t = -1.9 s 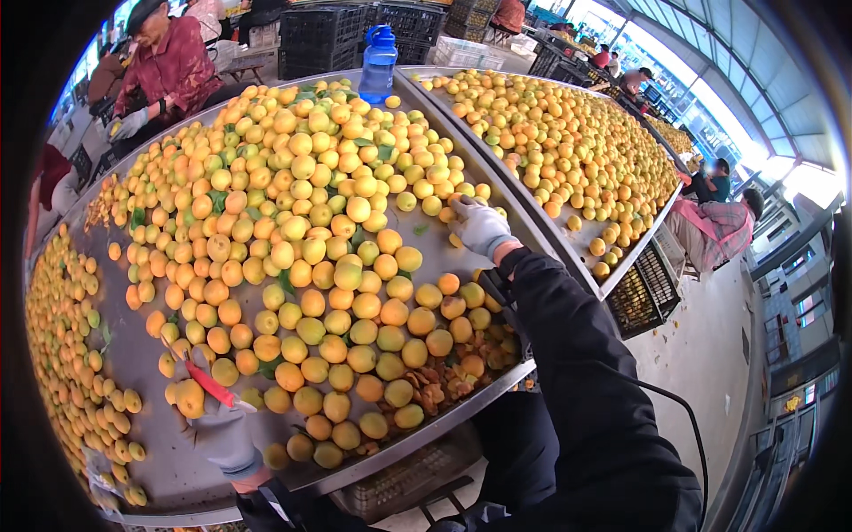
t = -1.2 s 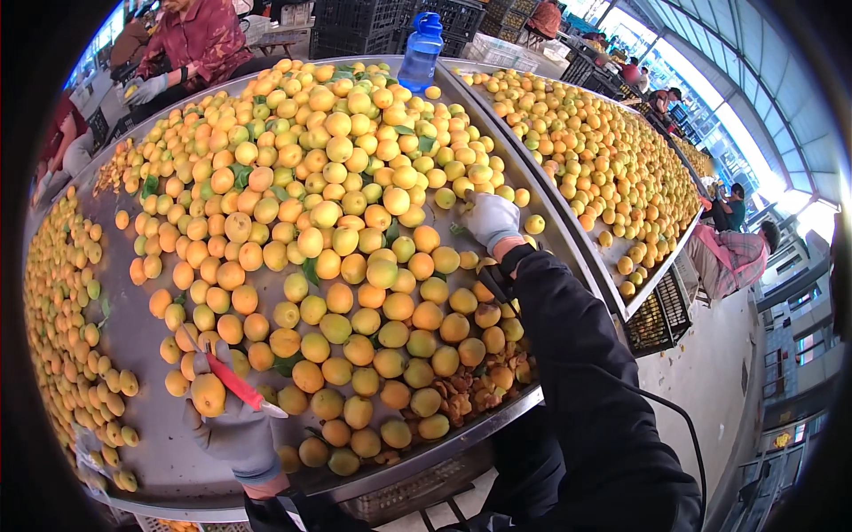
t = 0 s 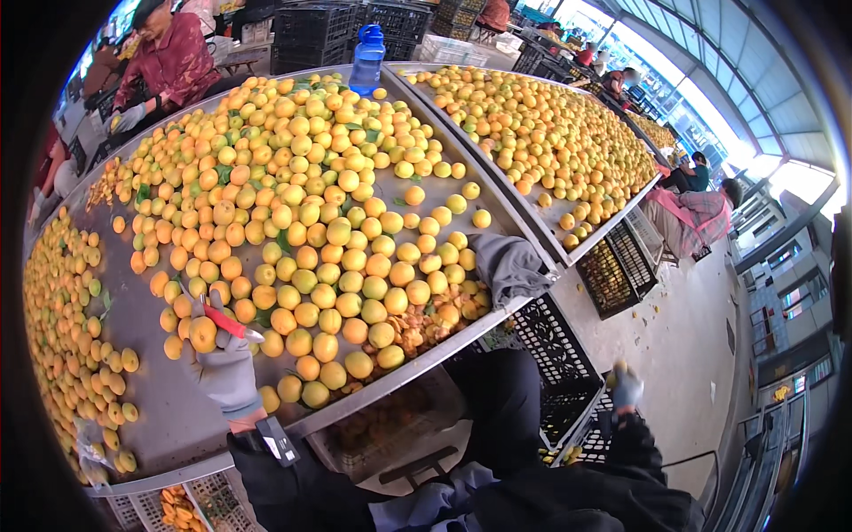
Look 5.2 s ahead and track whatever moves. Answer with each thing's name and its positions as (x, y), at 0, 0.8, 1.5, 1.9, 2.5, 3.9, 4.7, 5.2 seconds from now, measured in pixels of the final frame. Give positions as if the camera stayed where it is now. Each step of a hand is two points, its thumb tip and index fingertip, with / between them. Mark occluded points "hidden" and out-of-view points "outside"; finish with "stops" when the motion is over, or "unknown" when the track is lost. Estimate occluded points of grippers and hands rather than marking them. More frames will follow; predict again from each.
red-handled curved knife: (222, 321) (231, 315) (237, 320) (241, 320) (244, 316) (231, 309) (214, 329) (225, 323)
orange apricot: (204, 334) (211, 327) (217, 331) (223, 330) (225, 327) (214, 319) (195, 343) (206, 337)
handful of yellow-green apricots: hidden hidden hidden hidden (471, 190) (614, 450) hidden hidden
left hand: (192, 331)/(200, 289) (195, 333)/(208, 292) (198, 340)/(213, 299) (202, 342)/(215, 302) (205, 335)/(221, 295) (200, 328)/(219, 285) (180, 357)/(188, 313) (183, 345)/(191, 305)
right hand: (617, 371)/(618, 371) (548, 252)/(545, 243) (456, 175)/(458, 172) (451, 175)/(457, 172) (471, 190)/(467, 183) (622, 438)/(614, 442) (580, 329)/(575, 318) (344, 245)/(335, 223)

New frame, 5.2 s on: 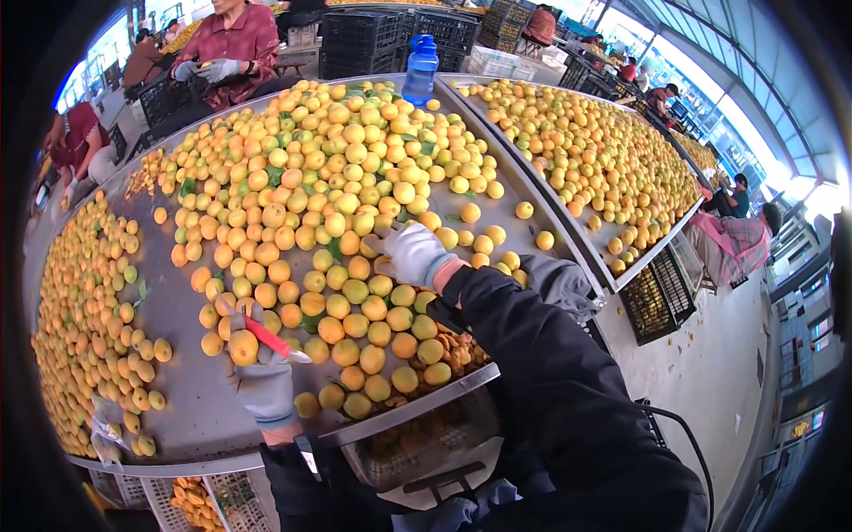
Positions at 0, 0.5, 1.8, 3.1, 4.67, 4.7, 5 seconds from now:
left hand: (219, 354)/(229, 315) (224, 365)/(239, 319) (229, 363)/(244, 318) (232, 359)/(250, 312) (229, 350)/(245, 306) (227, 353)/(242, 309) (212, 367)/(222, 320)
right hand: (387, 261)/(377, 238) (449, 260)/(434, 244) (390, 273)/(396, 255) (451, 210)/(447, 212) (633, 428)/(632, 429) (627, 442)/(627, 443) (623, 431)/(624, 431)

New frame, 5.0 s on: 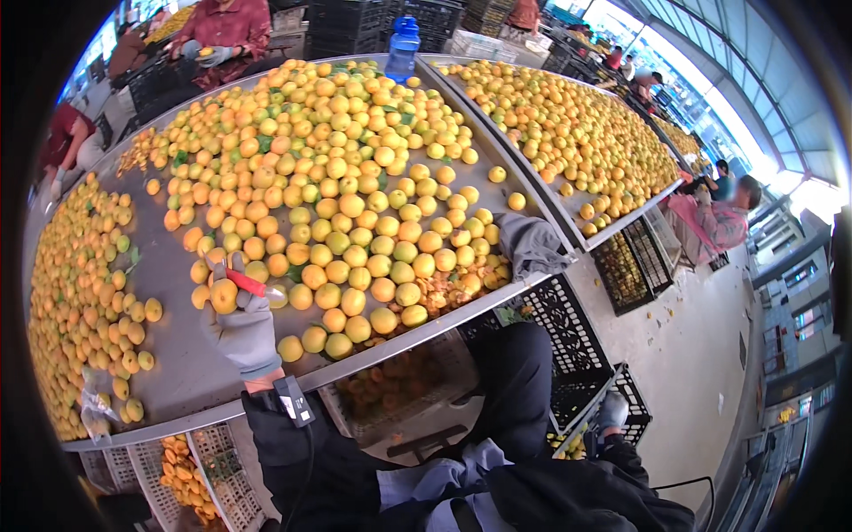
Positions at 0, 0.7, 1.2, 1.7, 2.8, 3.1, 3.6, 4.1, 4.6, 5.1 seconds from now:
red-handled curved knife: (245, 282) (196, 300) (187, 311) (201, 306) (209, 298) (208, 299) (211, 295) (213, 293) (235, 287) (225, 286)
orange apricot: (224, 295) (182, 318) (175, 330) (187, 324) (194, 315) (193, 318) (195, 313) (197, 309) (217, 301) (206, 301)
handful of greenish apricots: hidden hidden hidden hidden (334, 213) (328, 216) (319, 222) (579, 293) hidden hidden
left hand: (206, 307)/(218, 263) (170, 333)/(171, 294) (164, 345)/(164, 309) (172, 339)/(176, 302) (178, 329)/(183, 292) (178, 332)/(182, 295) (178, 327)/(183, 289) (183, 318)/(191, 284) (203, 310)/(213, 274) (191, 311)/(202, 271)
right hand: (606, 396)/(607, 396) (287, 275)/(270, 247) (353, 211)/(364, 204) (324, 195)/(313, 189) (319, 204)/(310, 209) (277, 248)/(295, 238) (300, 214)/(299, 221) (585, 292)/(571, 279) (604, 449)/(604, 448) (495, 279)/(491, 269)

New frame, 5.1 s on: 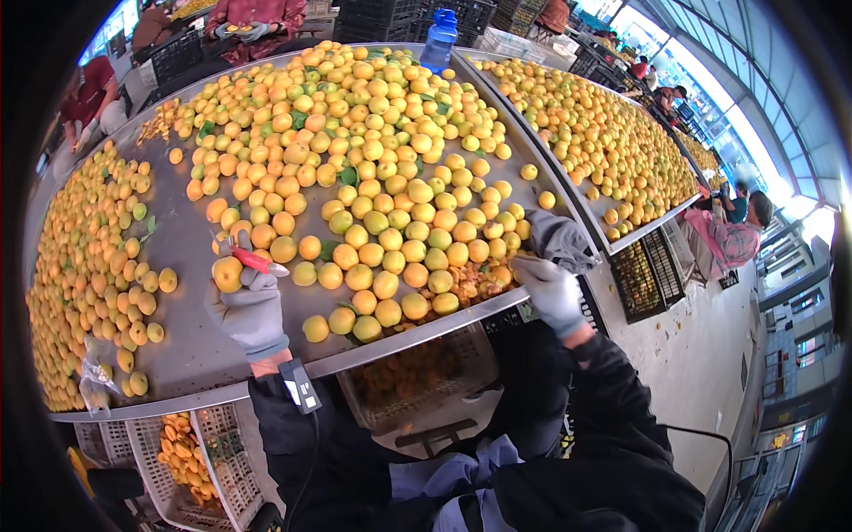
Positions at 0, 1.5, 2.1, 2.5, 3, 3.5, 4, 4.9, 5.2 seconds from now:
red-handled curved knife: (249, 259) (250, 255) (254, 257) (258, 257) (295, 256) (381, 271) (445, 266) (577, 336) (560, 381)
orange apricot: (228, 274) (229, 271) (232, 271) (236, 269) (270, 263) (360, 273) (411, 288) (538, 314) (548, 306)
yellow apricot: hidden (377, 225) (386, 247) (410, 252) (404, 270) hidden hidden hidden hidden
left hand: (210, 283)/(225, 241) (210, 279)/(226, 240) (212, 279)/(227, 237) (215, 277)/(234, 234) (243, 267)/(268, 230) (341, 267)/(363, 245) (412, 295)/(410, 258) (540, 319)/(536, 295) (556, 311)/(544, 289)
right hand: (525, 272)/(521, 263) (383, 244)/(372, 193) (393, 266)/(380, 217) (434, 241)/(403, 237) (403, 280)/(408, 248) (414, 287)/(414, 250) (465, 293)/(445, 269) (577, 354)/(573, 340) (562, 396)/(567, 368)

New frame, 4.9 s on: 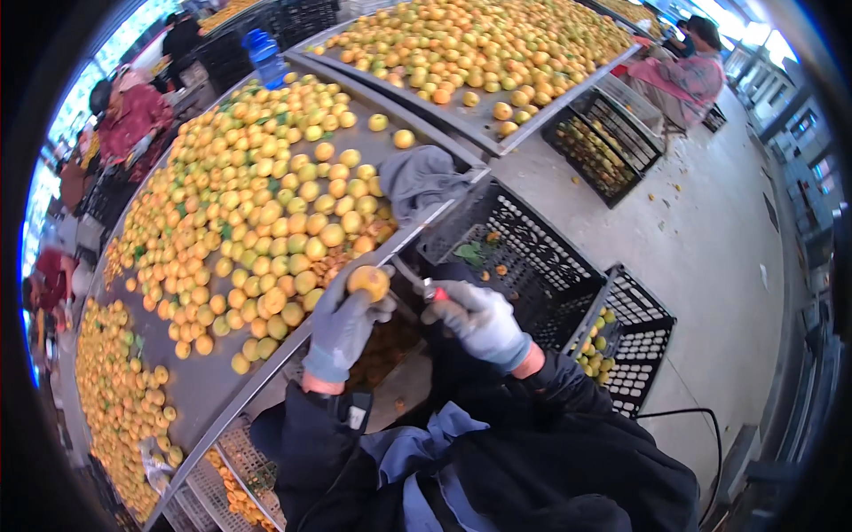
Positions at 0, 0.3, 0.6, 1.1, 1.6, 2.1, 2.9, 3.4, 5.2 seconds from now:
red-handled curved knife: (426, 287) (424, 345) (515, 270) (496, 284) (497, 283) (524, 278) (518, 288) (525, 288) (362, 273)
orange apricot: (367, 283) (376, 270) (446, 256) (477, 264) (482, 266) (478, 264) (473, 257) (506, 261) (344, 296)
left hand: (361, 292)/(366, 262) (374, 276)/(376, 251) (446, 259)/(447, 242) (476, 266)/(475, 254) (487, 266)/(481, 258) (480, 263)/(477, 249) (471, 254)/(480, 246) (502, 257)/(508, 252) (324, 300)/(344, 278)
right hand: (431, 309)/(428, 293) (436, 361)/(432, 328) (509, 285)/(505, 284) (499, 296)/(501, 291) (502, 297)/(501, 296) (526, 285)/(527, 290) (521, 297)/(524, 297) (527, 300)/(533, 293) (377, 294)/(368, 274)

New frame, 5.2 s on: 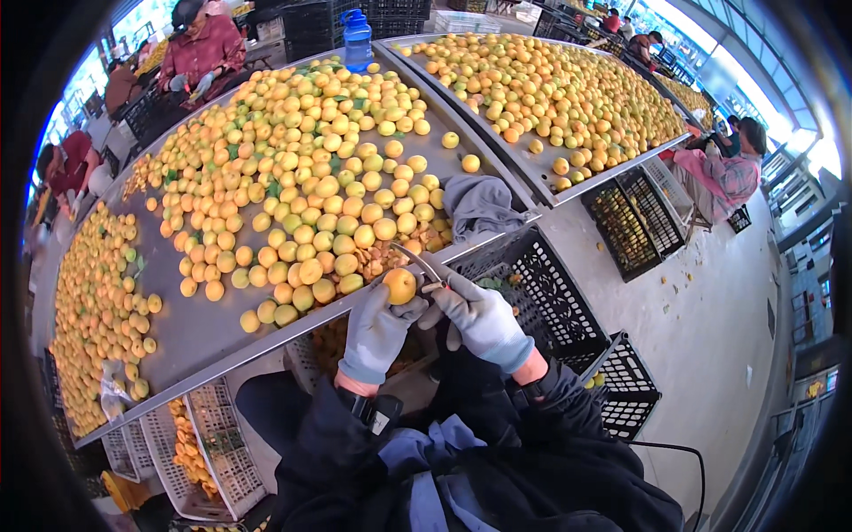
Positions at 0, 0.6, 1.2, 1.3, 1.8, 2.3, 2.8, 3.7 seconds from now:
red-handled curved knife: (427, 270) (397, 268) (346, 264) (336, 265) (337, 258) (332, 257) (342, 250) (350, 281)
orange apricot: (398, 286) (384, 292) (343, 284) (336, 285) (321, 271) (320, 269) (320, 267) (315, 272)
left hand: (380, 284)/(403, 269) (366, 292)/(386, 275) (325, 288)/(341, 270) (319, 286)/(336, 268) (303, 275)/(322, 255) (306, 269)/(320, 256) (312, 274)/(318, 257) (291, 273)/(316, 255)
right hand: (439, 292)/(429, 273) (406, 291)/(398, 277) (356, 287)/(351, 257) (347, 288)/(342, 258) (340, 277)/(356, 258) (345, 259)/(340, 293) (349, 267)/(359, 271) (352, 295)/(363, 302)

